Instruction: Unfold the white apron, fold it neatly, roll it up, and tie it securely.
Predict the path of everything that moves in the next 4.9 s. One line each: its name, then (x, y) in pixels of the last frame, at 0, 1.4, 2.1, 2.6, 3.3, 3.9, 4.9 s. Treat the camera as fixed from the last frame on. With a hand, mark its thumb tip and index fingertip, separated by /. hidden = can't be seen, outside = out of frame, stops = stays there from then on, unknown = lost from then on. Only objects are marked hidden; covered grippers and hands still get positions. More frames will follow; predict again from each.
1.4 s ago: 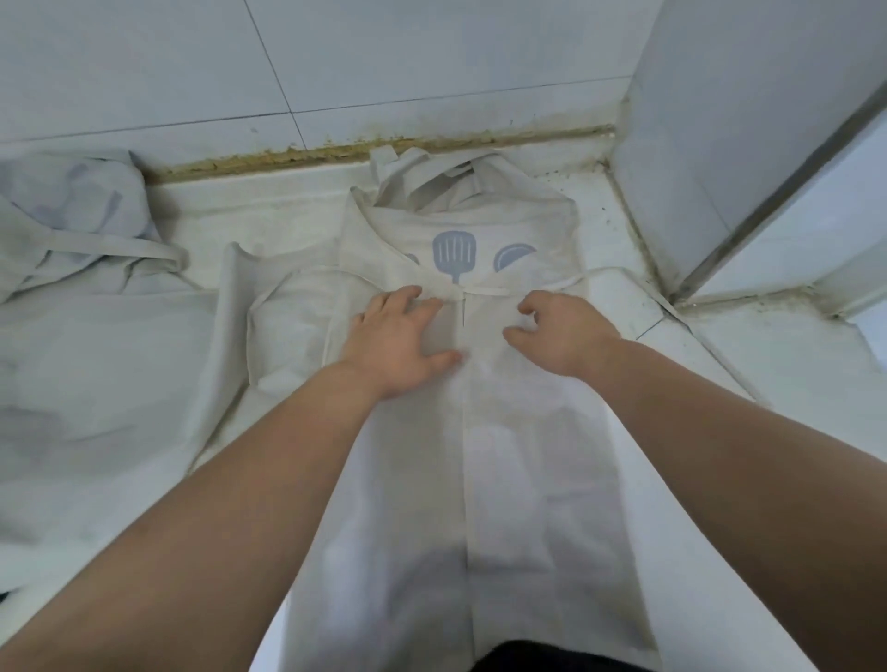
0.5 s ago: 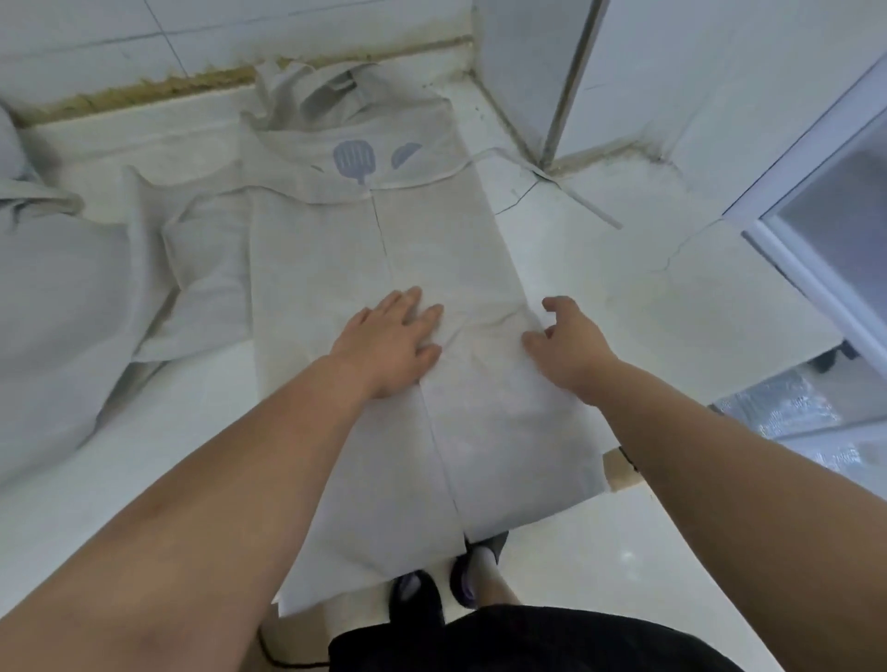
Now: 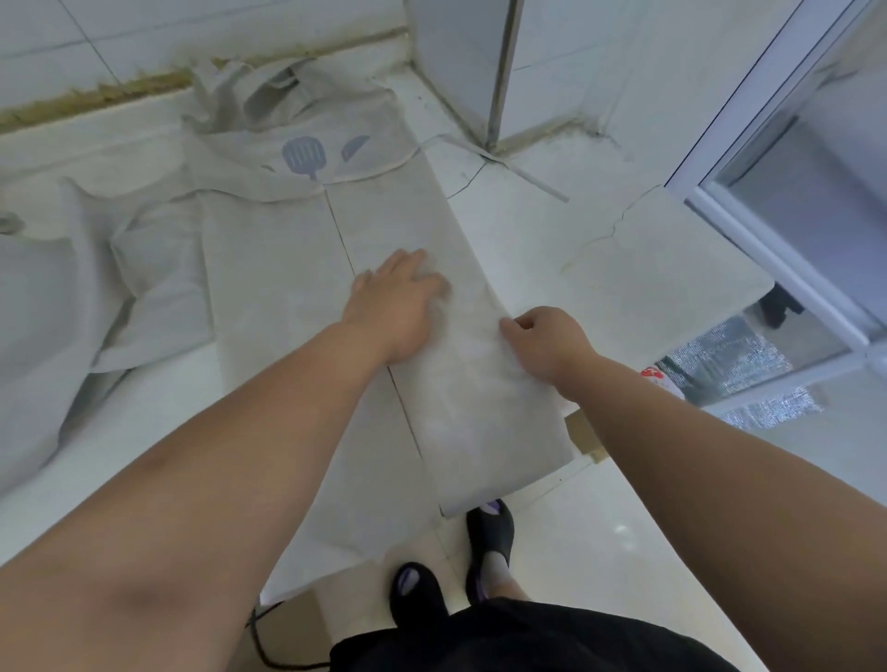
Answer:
white apron with cooking utensil print: (363, 298) (360, 317) (368, 331) (350, 312) (345, 289) (347, 290) (335, 271)
left hand: (419, 306)/(444, 274) (341, 429)/(338, 387) (334, 553)/(353, 450) (313, 480)/(303, 506) (313, 428)/(294, 459) (334, 444)/(357, 417) (306, 425)/(300, 437)
right hand: (508, 322)/(529, 347) (449, 423)/(448, 386) (521, 476)/(448, 423) (487, 435)/(472, 431) (461, 387)/(486, 387) (471, 391)/(441, 390) (459, 372)/(455, 374)

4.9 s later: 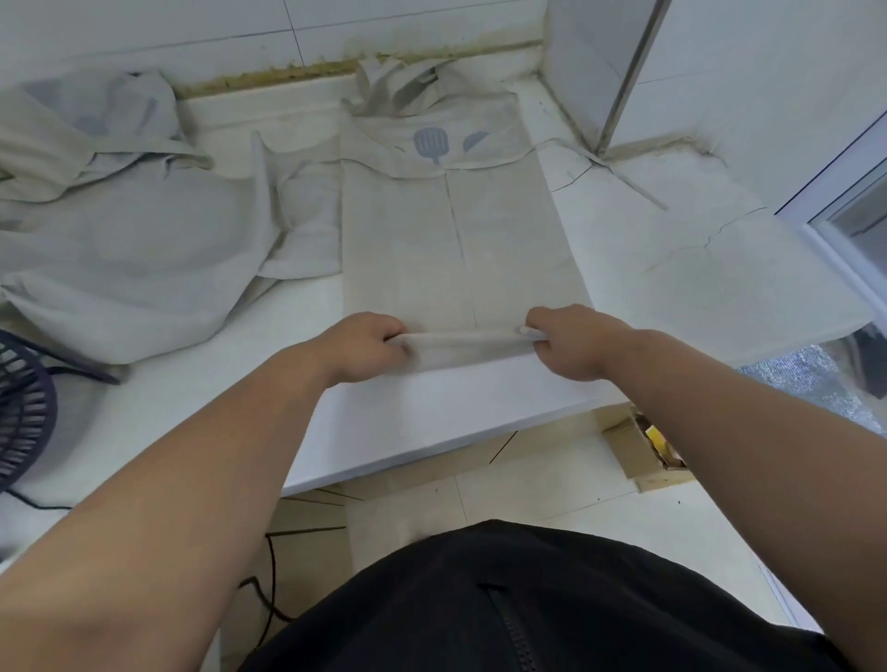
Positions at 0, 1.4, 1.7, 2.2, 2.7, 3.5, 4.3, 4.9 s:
white apron with cooking utensil print: (455, 229) (460, 233) (460, 231) (462, 214) (458, 210) (450, 209) (448, 193) (447, 187)
left hand: (405, 350)/(397, 360) (385, 352)/(375, 336) (404, 379)/(371, 332) (378, 364)/(378, 328) (350, 304)/(345, 324) (396, 315)/(382, 303) (355, 265)/(340, 268) (390, 287)/(371, 261)
right hand: (538, 337)/(534, 338) (560, 346)/(564, 311) (567, 339)/(567, 311) (579, 302)/(599, 323) (568, 277)/(595, 302) (543, 312)/(545, 282) (555, 259)/(573, 239) (534, 258)/(531, 251)

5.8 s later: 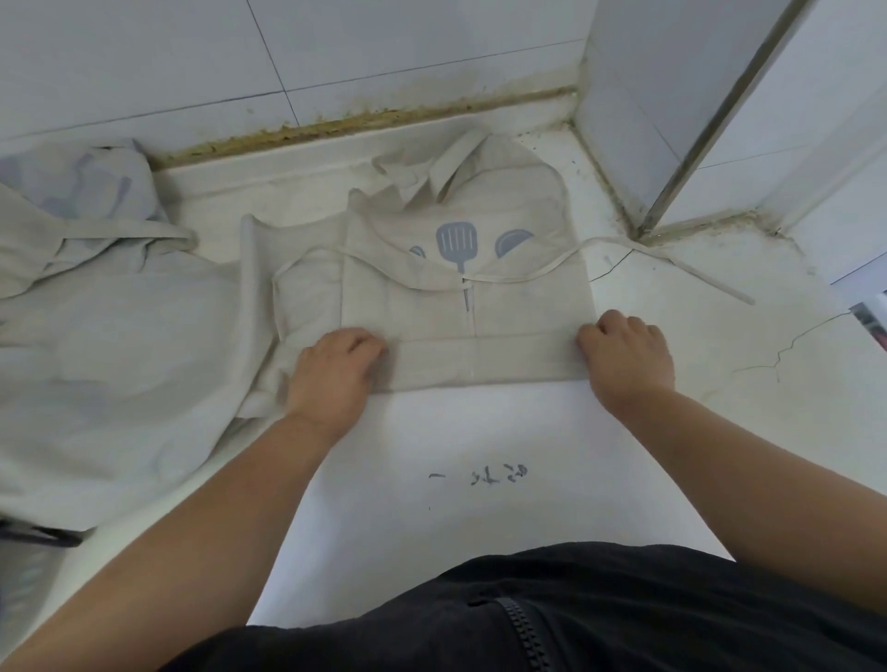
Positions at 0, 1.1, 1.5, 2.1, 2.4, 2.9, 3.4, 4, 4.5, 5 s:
white apron with cooking utensil print: (464, 284) (473, 306) (470, 310) (468, 311) (468, 311) (470, 314) (469, 314) (471, 307) (473, 291) (472, 295)
left hand: (362, 369)/(377, 349) (359, 361)/(359, 343) (390, 360)/(392, 357) (395, 359)/(385, 325) (376, 359)/(360, 332) (359, 343)/(339, 336) (334, 340)/(321, 341) (409, 388)/(399, 356) (369, 317)/(356, 324) (422, 354)/(412, 329)
right hand: (596, 346)/(589, 332) (579, 350)/(604, 330) (574, 348)/(578, 338) (582, 328)/(579, 335) (590, 328)/(587, 333) (570, 331)/(579, 336) (559, 332)/(569, 316) (545, 355)/(563, 356) (584, 311)/(597, 302) (549, 337)/(538, 322)

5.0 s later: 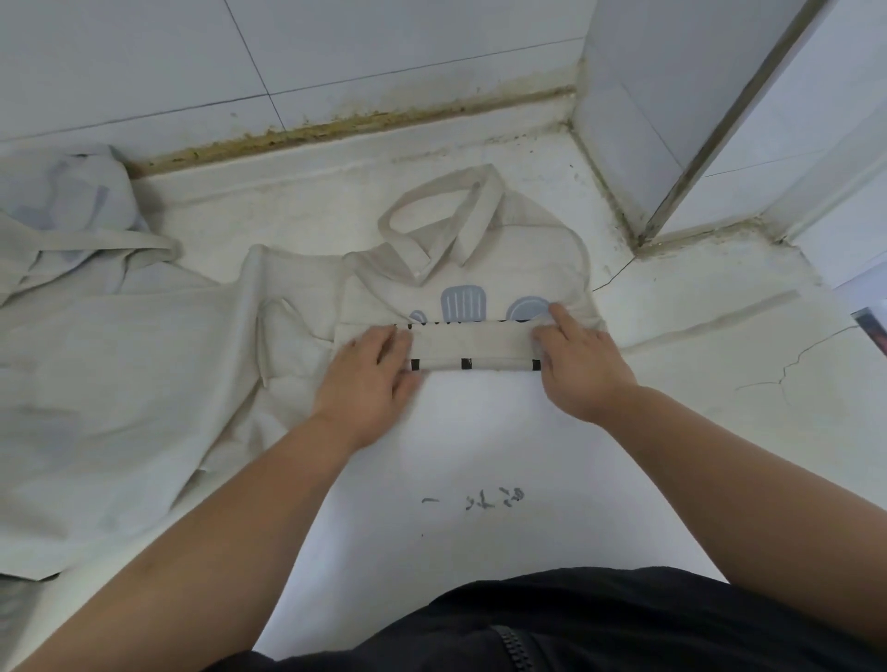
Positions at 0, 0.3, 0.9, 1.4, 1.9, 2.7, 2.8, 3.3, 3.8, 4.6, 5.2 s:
white apron with cooking utensil print: (466, 308) (483, 342) (509, 424) (507, 413) (507, 396) (508, 399) (511, 397) (518, 404) (523, 410) (506, 368) (512, 367)
left hand: (414, 371)/(404, 342) (442, 397)/(430, 393) (426, 424)/(428, 407) (463, 394)/(427, 328) (381, 211)/(379, 181) (427, 340)/(434, 309) (429, 349)/(437, 317) (450, 402)/(455, 380) (525, 538)/(490, 458) (449, 396)/(434, 384) (500, 462)/(473, 386)
right hand: (546, 352)/(535, 335) (550, 365)/(559, 353) (587, 413)/(606, 426) (509, 331)/(542, 354) (549, 187)/(589, 101) (586, 315)/(594, 327) (612, 321)/(604, 321) (583, 404)/(582, 398) (570, 514)/(566, 441) (566, 379)/(572, 361) (557, 430)/(554, 377)

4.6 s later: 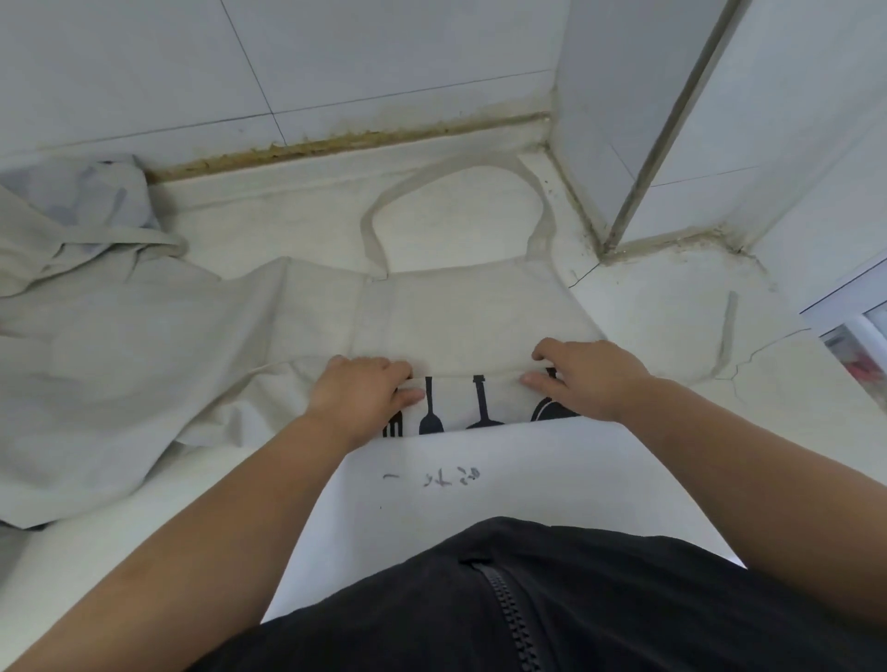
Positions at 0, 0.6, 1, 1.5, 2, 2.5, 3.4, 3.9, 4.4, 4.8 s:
white apron with cooking utensil print: (471, 358) (476, 356) (476, 342) (472, 331) (470, 337) (467, 316) (463, 315) (467, 322) (460, 324) (482, 319)
left hand: (417, 381)/(405, 372) (459, 441)/(440, 373) (433, 359)/(412, 368) (449, 370)/(442, 344) (408, 388)/(395, 350) (384, 313)/(366, 314) (416, 330)/(401, 314) (444, 351)/(439, 307) (387, 325)/(359, 366) (412, 328)/(405, 309)
right hand: (525, 367)/(535, 354) (515, 415)/(518, 369) (535, 348)/(547, 350) (507, 369)/(510, 335) (505, 366)/(515, 337) (540, 304)/(554, 299) (513, 306)/(536, 309) (498, 316)/(498, 300) (486, 324)/(496, 298) (485, 323)/(495, 297)

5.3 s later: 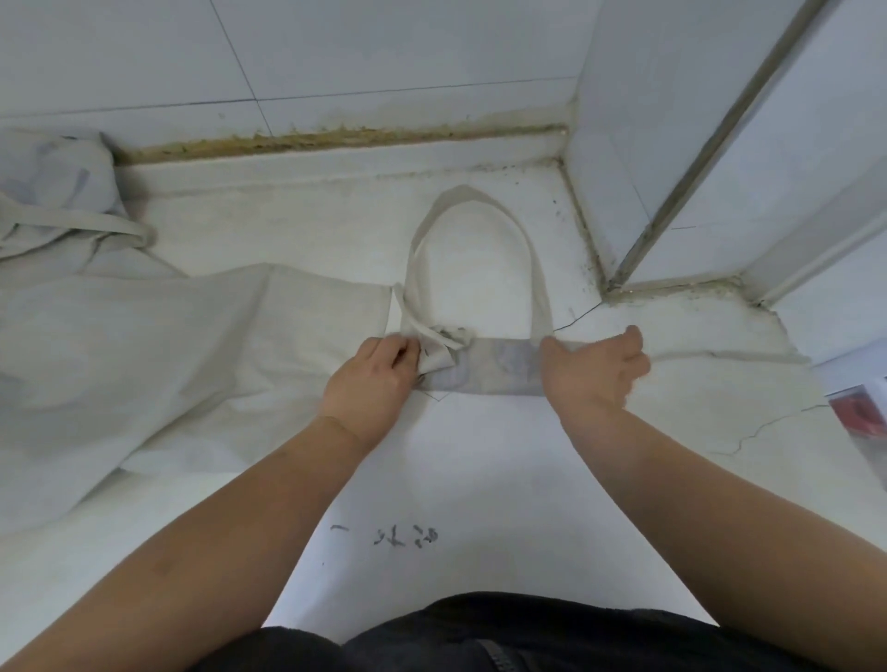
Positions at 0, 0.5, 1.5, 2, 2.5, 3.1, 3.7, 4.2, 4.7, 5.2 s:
white apron with cooking utensil print: (488, 363) (482, 340) (467, 352) (460, 352) (463, 357) (459, 359) (456, 358) stops
left hand: (389, 390)/(402, 354) (415, 363)/(416, 347) (430, 365)/(430, 343) (444, 353)/(435, 328) (438, 328)/(444, 338) (453, 346)/(454, 343) (439, 316)/(453, 341) (448, 330)/(437, 348) stops
right hand: (550, 339)/(627, 325) (521, 329)/(541, 338) (508, 357)/(498, 360) (469, 352)/(473, 354) (473, 328)/(497, 359) (460, 323)/(488, 349) (456, 330)/(459, 354) (447, 317)/(468, 363) (446, 351)/(453, 371) (457, 356)/(461, 362)

